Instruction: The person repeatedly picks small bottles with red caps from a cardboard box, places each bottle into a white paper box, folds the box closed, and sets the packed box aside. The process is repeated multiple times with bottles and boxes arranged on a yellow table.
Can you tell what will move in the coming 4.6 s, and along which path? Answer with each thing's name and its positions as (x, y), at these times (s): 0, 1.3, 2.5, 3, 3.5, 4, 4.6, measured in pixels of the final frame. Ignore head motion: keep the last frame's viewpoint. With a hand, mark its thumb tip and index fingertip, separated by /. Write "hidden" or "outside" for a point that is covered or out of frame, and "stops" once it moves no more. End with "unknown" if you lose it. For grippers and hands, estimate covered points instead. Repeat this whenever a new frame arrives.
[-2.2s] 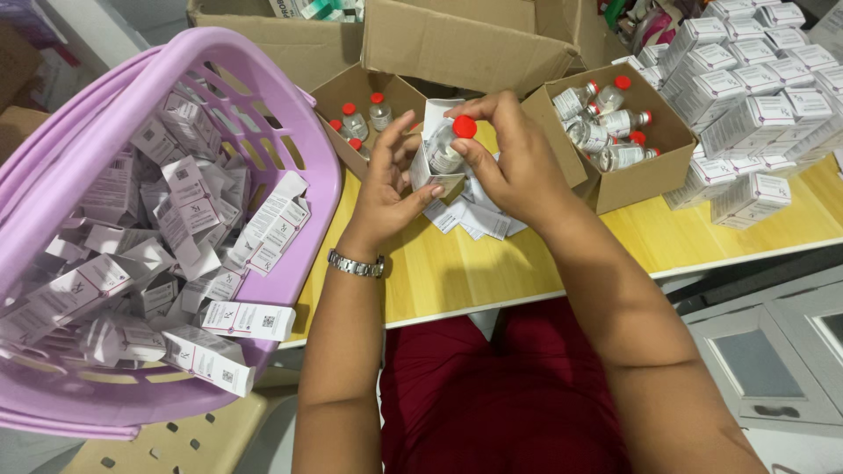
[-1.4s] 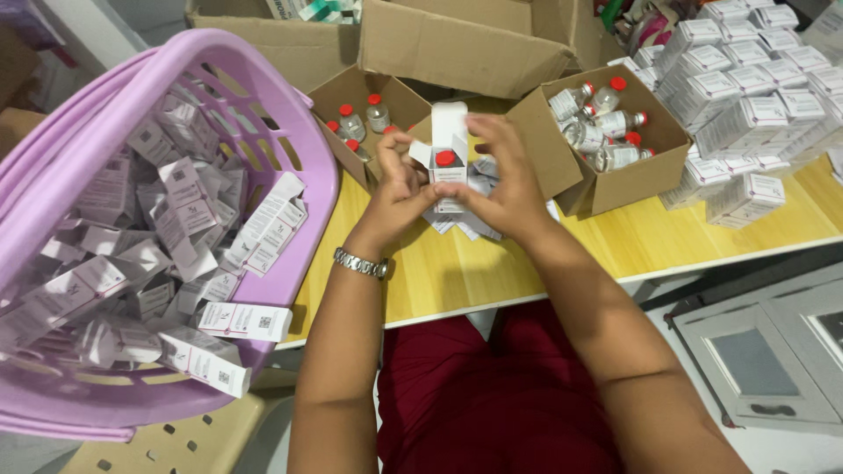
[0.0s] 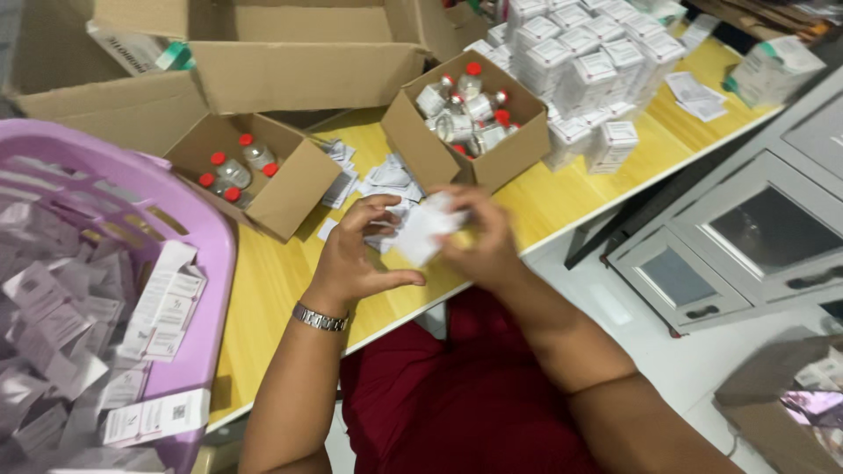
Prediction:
white paper box: (427, 228) (638, 130) stops
glass bottle with red cap: (452, 128) (452, 128) (392, 97) (317, 251) (343, 206) (358, 185) (356, 209)
white paper box: (158, 296) (158, 296) (158, 296) (155, 304) (252, 225) (318, 226) (312, 237)
left hand: (418, 282)/(385, 210) (382, 218)/(381, 208) (308, 219)/(306, 212) (191, 276)/(154, 253) (246, 213)/(200, 200) (339, 226)/(314, 209) (326, 220)/(295, 203)
right hand: (437, 238)/(452, 210) (492, 208)/(493, 205) (378, 122)/(396, 75) (318, 262)/(306, 243) (334, 220)/(314, 191) (343, 190)/(332, 162) (332, 220)/(316, 209)

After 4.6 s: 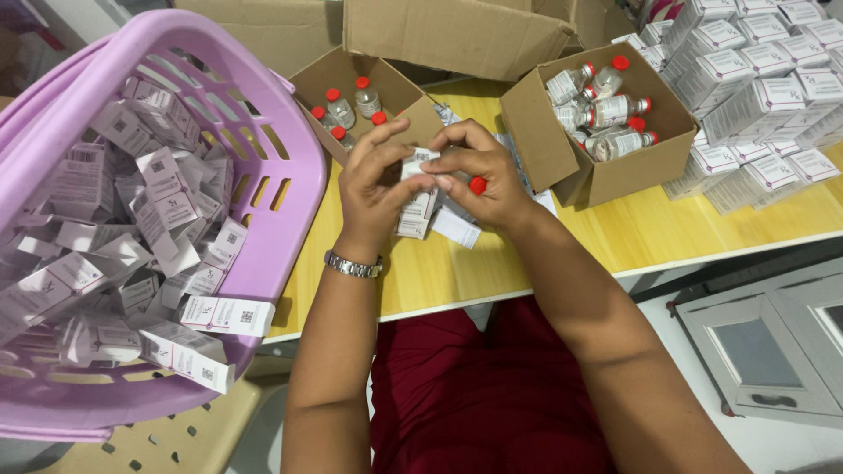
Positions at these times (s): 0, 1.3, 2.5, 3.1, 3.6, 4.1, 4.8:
glass bottle with red cap: (464, 178) (441, 181) (496, 156) (470, 193) (467, 192) (468, 172) (470, 168)
white paper box: (418, 194) (384, 167) (410, 183) (409, 175) (411, 173) (417, 182) (427, 185)
folded white paper leaflet: hidden hidden (464, 174) (445, 218) (443, 216) (435, 178) (441, 164)
left hand: (431, 181)/(407, 156) (413, 187)/(360, 135) (430, 209)/(398, 155) (428, 206)/(405, 152) (401, 180)/(398, 150) (404, 187)/(400, 152) (399, 177)/(416, 158)
right hand: (438, 182)/(427, 167) (427, 186)/(432, 177) (469, 168)/(465, 156) (448, 219)/(446, 214) (444, 213)/(444, 203) (442, 178)/(443, 170) (447, 157)/(450, 156)

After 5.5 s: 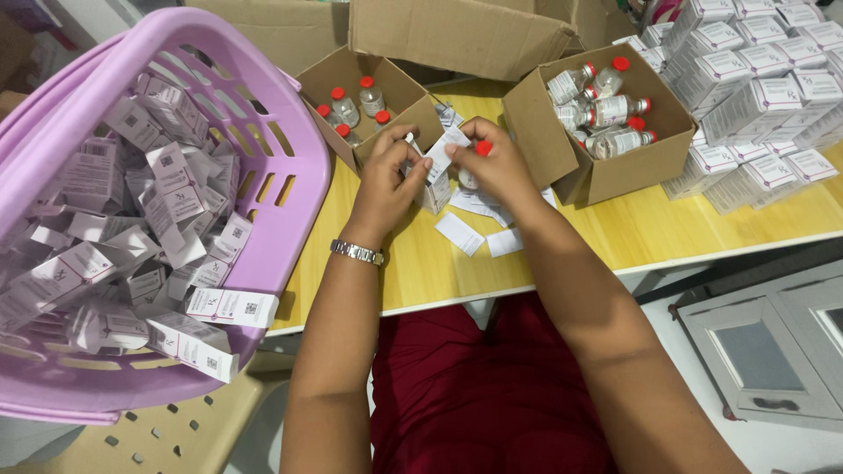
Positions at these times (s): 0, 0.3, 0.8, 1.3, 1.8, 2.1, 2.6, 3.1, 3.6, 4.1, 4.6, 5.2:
glass bottle with red cap: (474, 163) (467, 165) (473, 138) (441, 155) (440, 148) (436, 153) (429, 155) (424, 162) (432, 173) (435, 168) (439, 172) (443, 166)
white paper box: (432, 184) (421, 184) (418, 189) (421, 189) (429, 187) (430, 183) (426, 180) (426, 176) (433, 177) (435, 174) (440, 176) (443, 170)
folded white paper leaflet: (444, 153) (434, 155) (424, 166) (417, 159) (424, 142) (420, 143) (413, 144) (414, 140) (424, 149) hidden hidden hidden
left hand: (428, 163)/(417, 167) (411, 149)/(402, 153) (403, 153)/(393, 158) (420, 159)/(400, 160) (408, 166)/(416, 137) (404, 171)/(415, 137) (405, 171)/(409, 125) (399, 171)/(401, 119) (427, 187)/(398, 129) (436, 182)/(406, 128) (441, 187)/(413, 120) (436, 181)/(427, 148)
right hand: (447, 147)/(452, 142) (434, 166)/(453, 161) (463, 156)/(472, 117) (431, 178)/(440, 141) (433, 172)/(436, 124) (421, 175)/(426, 129) (413, 172)/(418, 123) (421, 180)/(423, 145) (448, 155)/(442, 137) (441, 162)/(436, 148) (444, 159)/(441, 153) (458, 143)/(464, 115)

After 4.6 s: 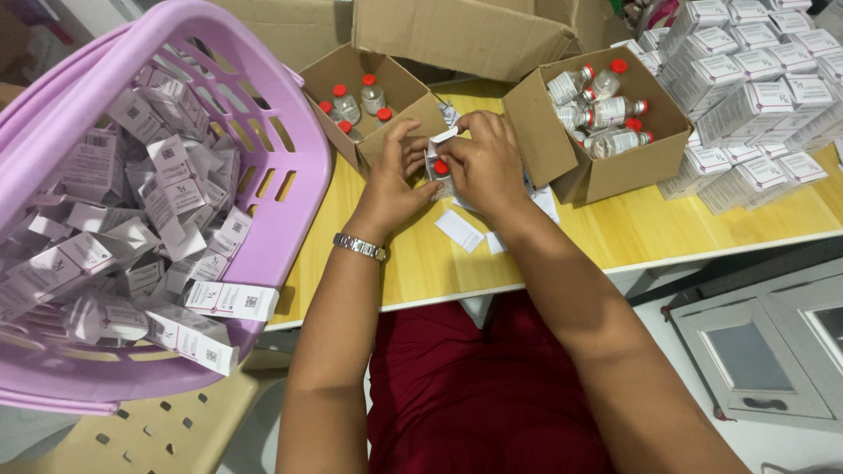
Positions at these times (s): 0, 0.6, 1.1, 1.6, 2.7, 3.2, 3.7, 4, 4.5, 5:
glass bottle with red cap: (441, 171) (445, 166) (438, 159) (443, 165) (447, 153) (444, 153) (438, 163) (438, 162) hidden hidden
white paper box: (443, 175) (445, 170) (436, 156) (437, 161) (435, 163) (435, 168) stops
left hand: (443, 186)/(417, 120) (439, 180)/(430, 148) (441, 178)/(410, 132) (443, 182)/(418, 130) (444, 180)/(430, 144) (444, 185)/(431, 135) (443, 181)/(426, 135) (440, 177)/(419, 146) (439, 179)/(434, 160) (440, 174)/(414, 149)
right hand: (447, 159)/(443, 153) (460, 144)/(467, 116) (455, 152)/(445, 131) (449, 171)/(450, 158) (447, 152)/(462, 136) (444, 155)/(452, 137) (441, 168)/(440, 149) (467, 133)/(462, 122) (447, 154)/(447, 137) (442, 158)/(441, 150)

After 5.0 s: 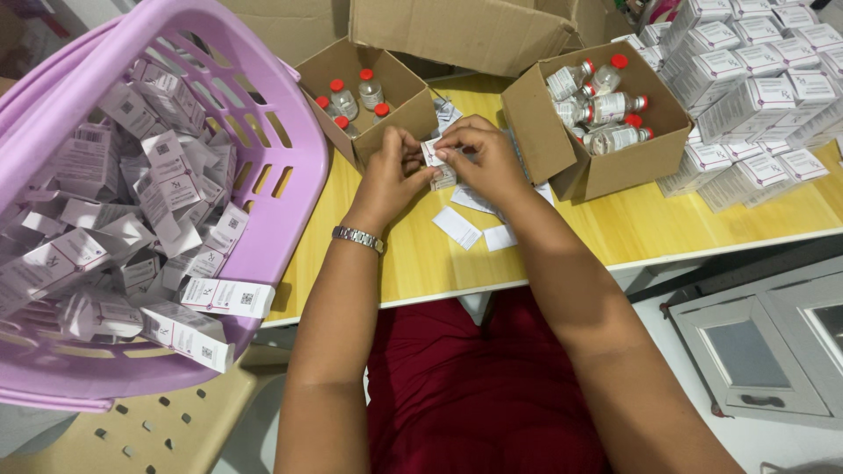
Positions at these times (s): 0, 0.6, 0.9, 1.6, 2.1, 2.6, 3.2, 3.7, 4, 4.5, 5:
white paper box: (439, 163) (435, 159) (438, 158) (460, 176) outside (842, 141) (792, 148) stops
left hand: (438, 170)/(412, 144) (436, 170)/(420, 153) (434, 173)/(423, 150) (429, 170)/(422, 137) (462, 169)/(456, 166) (459, 168)/(456, 168) (455, 174)/(450, 170) (448, 173)/(444, 169) (435, 164)/(438, 155) (439, 168)/(441, 160) (439, 168)/(440, 162)
right hand: (440, 154)/(439, 146) (435, 167)/(438, 157) (431, 164)/(441, 156) (471, 169)/(459, 154) outside (812, 150)/outside (508, 220)/(500, 205) (456, 203)/(456, 202) (446, 189)/(440, 188) (442, 188)/(438, 187) (446, 180)/(448, 192)

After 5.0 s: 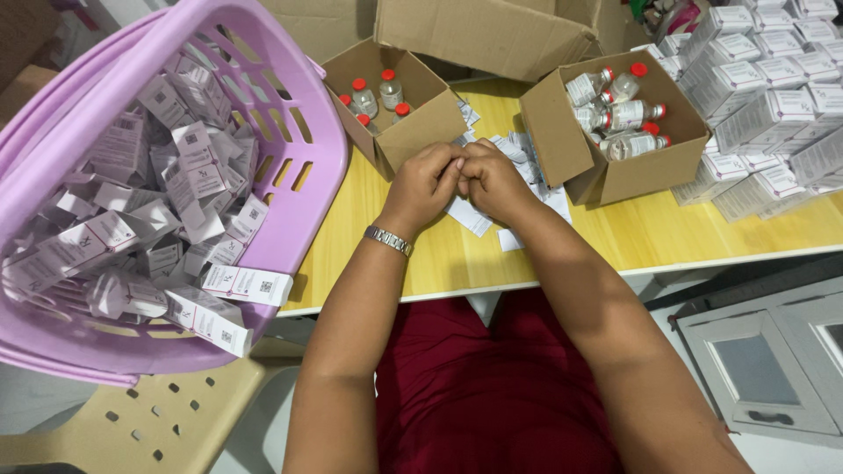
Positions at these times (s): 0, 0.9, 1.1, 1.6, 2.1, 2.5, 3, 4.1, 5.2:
folded white paper leaflet: hidden hidden hidden hidden (469, 164) (468, 165) (470, 146) (486, 131) (483, 126)
small cardboard box of upright bottles: (391, 107) (391, 107) (391, 107) (391, 107) (391, 107) (391, 107) (391, 107) (391, 105) (402, 129)
left hand: (461, 162)/(461, 156) (468, 195)/(453, 153) (468, 194)/(451, 154) (460, 190)/(450, 170) (467, 173)/(463, 154) (466, 164)/(465, 143) (458, 161)/(454, 142) (408, 147)/(380, 116) (430, 175)/(404, 168)
right hand: (465, 175)/(467, 187) (475, 173)/(474, 150) (474, 177)/(472, 153) (473, 159)/(473, 143) (493, 138)/(490, 135) (469, 160)/(466, 152) (485, 138)/(482, 130) (492, 151)/(504, 150) (482, 150)/(492, 149)

